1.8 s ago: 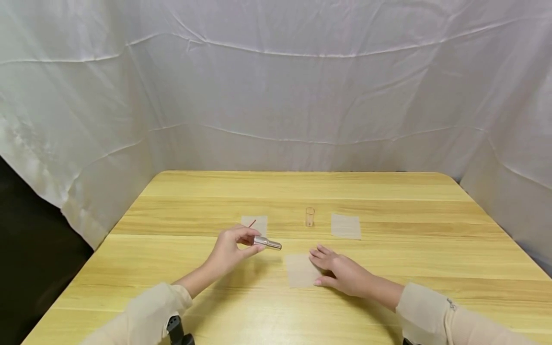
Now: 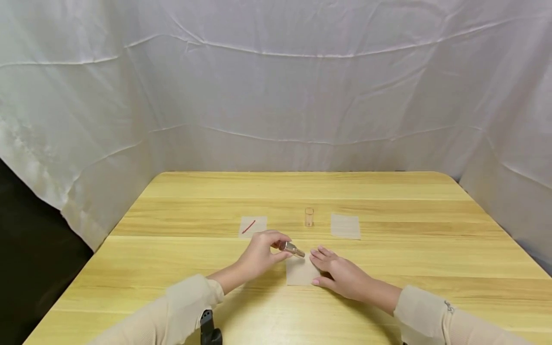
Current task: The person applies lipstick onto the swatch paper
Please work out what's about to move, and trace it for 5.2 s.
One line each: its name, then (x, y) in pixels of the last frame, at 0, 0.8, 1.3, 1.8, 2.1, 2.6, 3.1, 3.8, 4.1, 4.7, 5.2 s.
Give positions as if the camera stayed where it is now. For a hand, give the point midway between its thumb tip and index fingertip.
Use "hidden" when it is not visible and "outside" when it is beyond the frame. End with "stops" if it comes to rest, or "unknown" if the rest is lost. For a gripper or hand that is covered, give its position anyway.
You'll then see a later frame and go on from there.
red lipstick in a metallic tube: (291, 248) (293, 250) (295, 252) (293, 254) (292, 256) (290, 258) (288, 260) (285, 264) (283, 266) stops
left hand: (293, 248) (295, 250) (296, 254) (295, 257) (294, 259) (290, 262) (288, 264) (286, 267) stops

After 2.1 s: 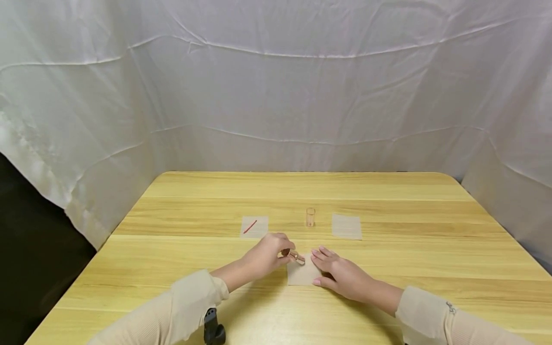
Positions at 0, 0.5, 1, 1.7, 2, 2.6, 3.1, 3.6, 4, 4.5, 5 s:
red lipstick in a metallic tube: (293, 256) (291, 257) (289, 260) (286, 264) (284, 265) (282, 268) (282, 267) (280, 257) (283, 252) (285, 249) (285, 241)
left hand: (295, 259) (291, 262) (289, 264) (287, 267) (286, 270) (283, 272) (283, 269) (282, 260) (285, 254) (286, 251) (286, 243)

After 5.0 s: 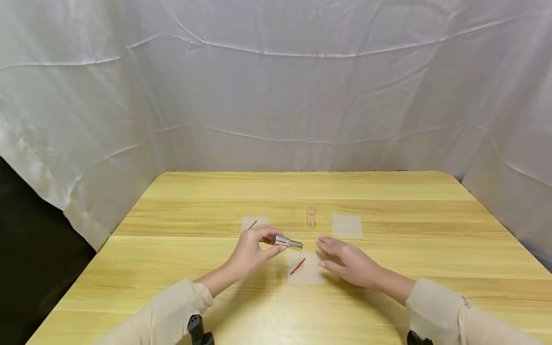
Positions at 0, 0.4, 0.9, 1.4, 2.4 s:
red lipstick in a metallic tube: (285, 241) (289, 237) (302, 231) (319, 222) (335, 211)
left hand: (286, 243) (290, 238) (302, 232) (321, 223) (337, 211)
right hand: (320, 252) (331, 238) (345, 225) (349, 219) (353, 225)

